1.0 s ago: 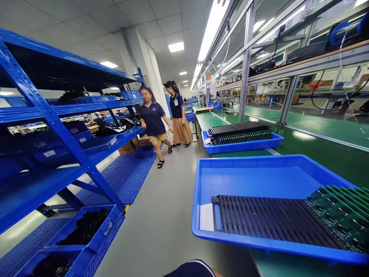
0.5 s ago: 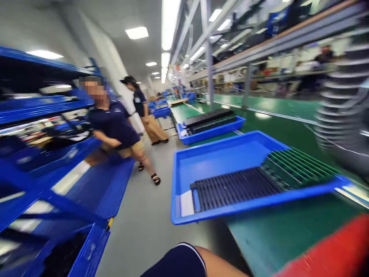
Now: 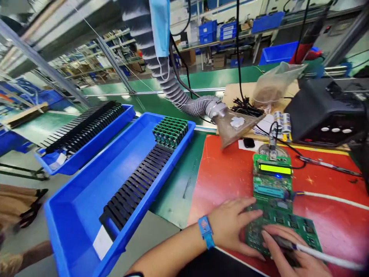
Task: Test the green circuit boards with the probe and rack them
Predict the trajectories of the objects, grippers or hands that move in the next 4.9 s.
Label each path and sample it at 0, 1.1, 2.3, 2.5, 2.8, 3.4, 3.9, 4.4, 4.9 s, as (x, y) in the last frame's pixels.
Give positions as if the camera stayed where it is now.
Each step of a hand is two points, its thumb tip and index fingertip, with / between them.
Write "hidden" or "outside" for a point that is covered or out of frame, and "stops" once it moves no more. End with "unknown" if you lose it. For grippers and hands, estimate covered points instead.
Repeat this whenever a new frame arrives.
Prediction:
green circuit board panel: (281, 231) (214, 179) (210, 179) stops
test probe with white-wrapped cable: (285, 244) (366, 265) (356, 267) (356, 270) (359, 273) (362, 275) (360, 272) (363, 272) (368, 271)
left hand: (265, 262)/(261, 211) (221, 209)/(224, 184) (258, 255)/(254, 226) (258, 253)/(254, 223) (265, 260)/(266, 225) (264, 260)/(264, 227) (264, 264)/(255, 227) (264, 260)/(256, 225) (262, 256)/(264, 219)
right hand: (267, 236)/(266, 231) (339, 252)/(338, 246) (332, 256)/(327, 249) (333, 258)/(328, 251) (332, 259)/(329, 253) (328, 257)/(332, 254) (330, 257)/(332, 256) (330, 258)/(331, 254) (340, 255)/(337, 252)

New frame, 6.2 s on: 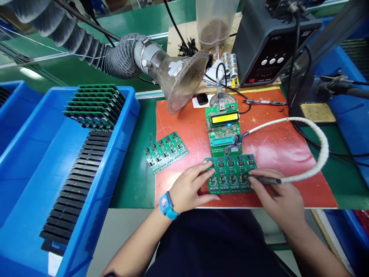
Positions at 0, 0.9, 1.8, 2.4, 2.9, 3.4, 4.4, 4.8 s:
test probe with white-wrapped cable: (266, 180) (267, 178) (268, 178) (270, 178) (272, 178) (261, 179) (257, 177) (257, 177)
left hand: (220, 201)/(218, 169) (236, 193)/(242, 172) (221, 197)/(217, 170) stops
right hand: (252, 177)/(252, 174) (254, 177)/(253, 174) (254, 178)/(253, 175) (256, 177)/(253, 175) (257, 177)/(255, 174) (247, 177)/(245, 175) (244, 177)/(241, 176) (245, 178)/(243, 178)

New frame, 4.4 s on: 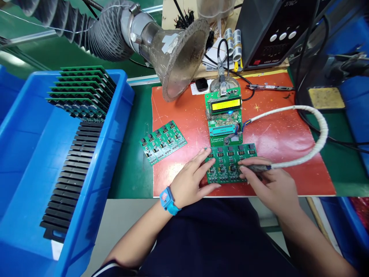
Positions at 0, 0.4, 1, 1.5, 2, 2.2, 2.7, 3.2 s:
left hand: (219, 187)/(217, 160) (218, 185)/(218, 161) (229, 185)/(230, 165) (221, 188)/(217, 168) (222, 191)/(215, 165) (222, 190)/(213, 168) stops

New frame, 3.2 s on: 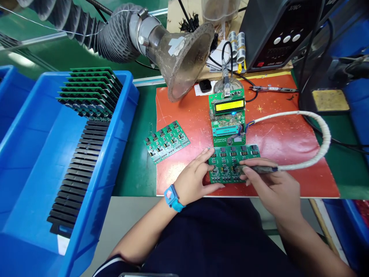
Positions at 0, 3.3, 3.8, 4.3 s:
green circuit board panel: (234, 164) hidden hidden (220, 173)

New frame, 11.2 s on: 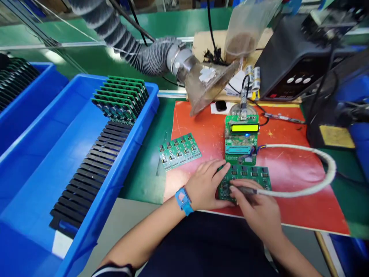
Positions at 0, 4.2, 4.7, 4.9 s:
green circuit board panel: (245, 182) hidden (237, 180) (237, 180)
green circuit board panel: (180, 151) hidden (114, 118) (108, 116)

